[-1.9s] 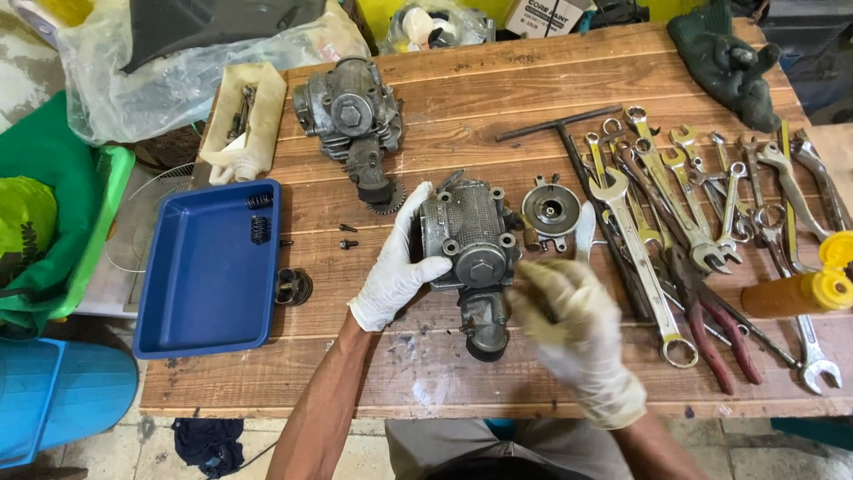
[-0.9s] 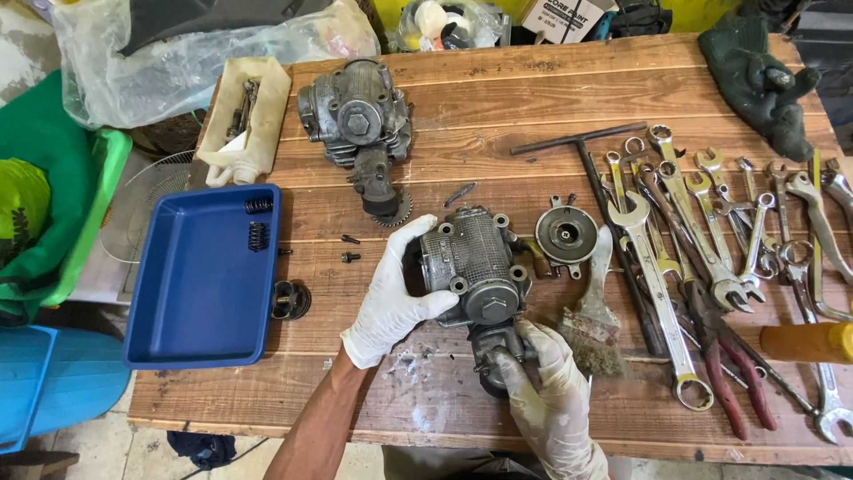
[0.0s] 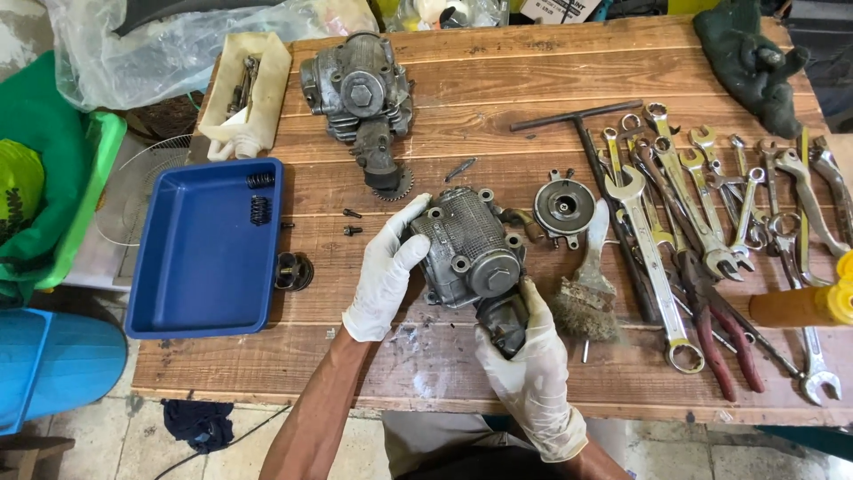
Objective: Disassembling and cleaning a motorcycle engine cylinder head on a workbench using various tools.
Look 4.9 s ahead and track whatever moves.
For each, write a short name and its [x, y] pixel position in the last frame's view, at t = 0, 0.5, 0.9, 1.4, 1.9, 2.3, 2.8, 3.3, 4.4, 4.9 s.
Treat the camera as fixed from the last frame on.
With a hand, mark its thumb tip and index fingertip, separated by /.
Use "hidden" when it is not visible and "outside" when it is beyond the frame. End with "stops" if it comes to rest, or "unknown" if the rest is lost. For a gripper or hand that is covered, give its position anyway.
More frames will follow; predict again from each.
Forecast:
grey metal cylinder head: [471, 251] [440, 249] [450, 275] [437, 261] [444, 239] [454, 240] stops
black notched cylindrical socket: [293, 272] [293, 272] [293, 272] [293, 272] [293, 272] [293, 272] hidden hidden [469, 342] [662, 48]
left hand: [427, 238]/[426, 196] [392, 251]/[377, 213] [429, 313]/[387, 285] [404, 310]/[374, 282] [439, 312]/[404, 278] [427, 314]/[392, 281] [273, 307]/[302, 249] [278, 285]/[305, 252] [460, 337]/[477, 303] [397, 328]/[401, 296]
right hand: [481, 334]/[531, 278] [485, 317]/[507, 252] [520, 301]/[504, 241] [512, 269]/[474, 220] [514, 223]/[465, 198] [516, 217]/[483, 160] [542, 340]/[529, 289] [532, 357]/[515, 314] [464, 356]/[456, 298] [629, 70]/[670, 25]

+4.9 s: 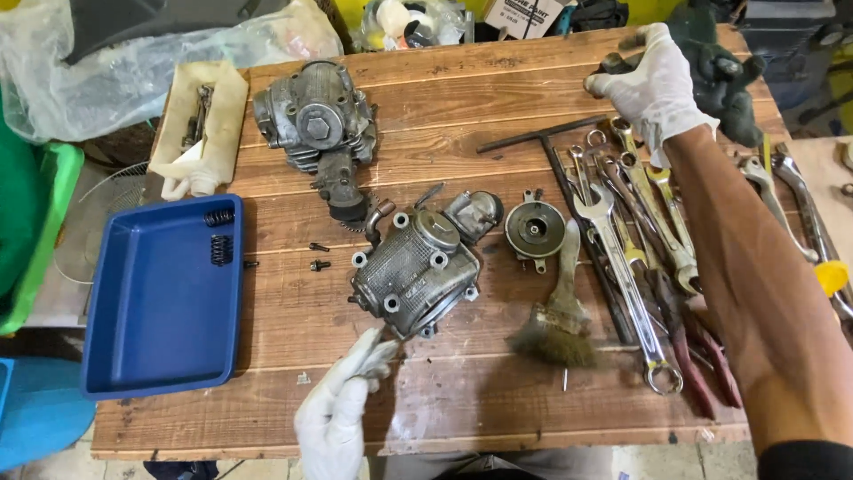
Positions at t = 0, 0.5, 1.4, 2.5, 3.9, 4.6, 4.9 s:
grey metal cylinder head: [418, 268] [418, 268] [404, 258] [394, 242] stops
black notched cylindrical socket: [616, 65] [596, 72] hidden hidden [601, 125] stops
left hand: [362, 376]/[369, 336] [352, 351]/[329, 316] [408, 302]/[350, 226] [391, 267]/[352, 201] [388, 255]/[353, 194] unknown
right hand: [586, 86]/[623, 40] [576, 84]/[606, 74] [441, 272]/[435, 233] [403, 265]/[425, 208] [405, 250]/[423, 199] [411, 248]/[425, 204] [412, 255]/[423, 207]

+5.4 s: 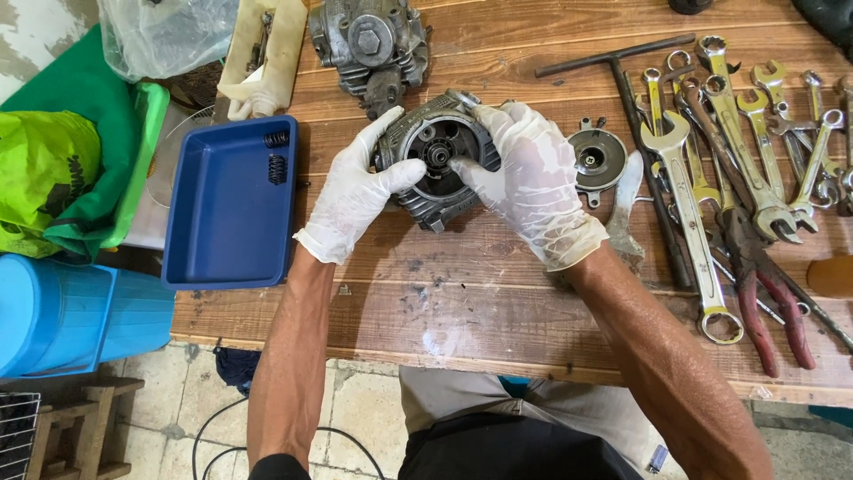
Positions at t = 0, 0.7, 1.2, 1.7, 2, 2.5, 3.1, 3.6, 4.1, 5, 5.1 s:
grey metal cylinder head: [435, 156] [435, 156] [435, 156] [434, 156] [433, 158] [435, 156] [432, 145] stops
left hand: [432, 171]/[403, 107] [432, 171]/[402, 109] [434, 170]/[404, 109] [435, 170]/[404, 109] [435, 170]/[403, 109] [435, 171]/[404, 108] [423, 130]/[402, 98] [427, 123]/[407, 96] [425, 120]/[407, 95] [425, 124]/[406, 97] [409, 113]/[402, 99]
right hand: [459, 163]/[472, 113] [442, 168]/[472, 116] [438, 171]/[471, 111] [438, 169]/[469, 110] [457, 164]/[472, 107] [456, 166]/[477, 108] [463, 163]/[467, 93] [433, 141]/[445, 119] [429, 139]/[439, 120] [429, 143]/[431, 116] [430, 144]/[433, 116]

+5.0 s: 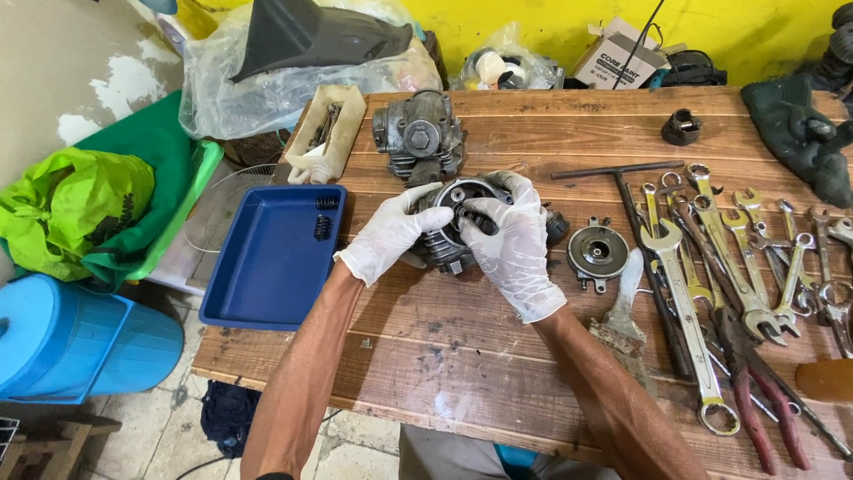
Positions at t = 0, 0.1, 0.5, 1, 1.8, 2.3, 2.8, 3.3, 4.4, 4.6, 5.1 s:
left hand: [460, 208]/[444, 184] [449, 198]/[442, 185] [412, 196]/[425, 196] [418, 204]/[430, 195] [437, 227]/[412, 173] [460, 239]/[436, 179] stops

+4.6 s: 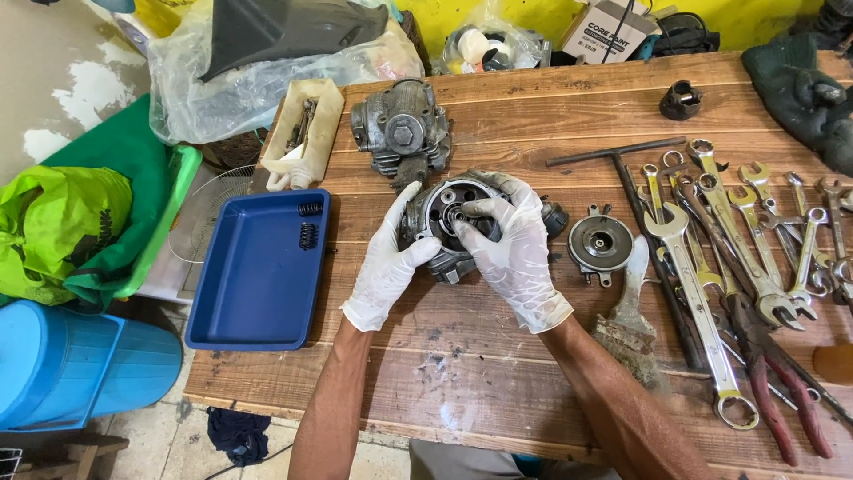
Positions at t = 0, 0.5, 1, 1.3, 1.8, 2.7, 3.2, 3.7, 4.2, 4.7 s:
grey metal cylinder head: [454, 225] [455, 225] [462, 233] [471, 233] [479, 265] [483, 280] stops
round metal cam cover: [600, 243] [600, 243] [600, 243] [600, 243] [600, 243] [592, 242] [615, 239] [588, 351] [532, 404] [528, 388]
left hand: [450, 244]/[422, 182] [449, 245]/[420, 182] [452, 255]/[421, 188] [453, 256]/[421, 188] [463, 303]/[422, 230] [472, 329]/[430, 254] [477, 335]/[417, 249] [531, 432]/[491, 314] [482, 363]/[558, 341] [486, 334]/[560, 325]
right hand: [456, 225]/[462, 207] [460, 228]/[460, 207] [481, 247]/[482, 217] [589, 262]/[588, 229] [521, 351]/[543, 286] [579, 285]/[598, 210] [590, 287]/[624, 191] [581, 415]/[589, 294] [616, 306]/[664, 312] [594, 304]/[617, 300]

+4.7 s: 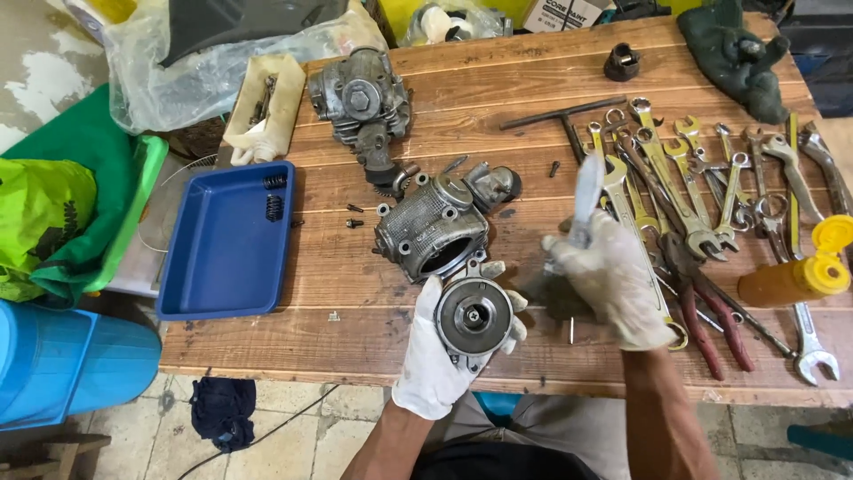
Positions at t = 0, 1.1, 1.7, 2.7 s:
round metal cam cover: [475, 315] [488, 287] [503, 294] [494, 297]
worn paintbrush with pale handle: [574, 247] [593, 304] [541, 336] [617, 323]
left hand: [435, 268]/[503, 258] [465, 253]/[504, 262] [468, 254]/[508, 253] [482, 268]/[488, 247]
right hand: [541, 246]/[563, 243] [578, 345]/[587, 303] [537, 360]/[538, 312] [588, 357]/[580, 328]

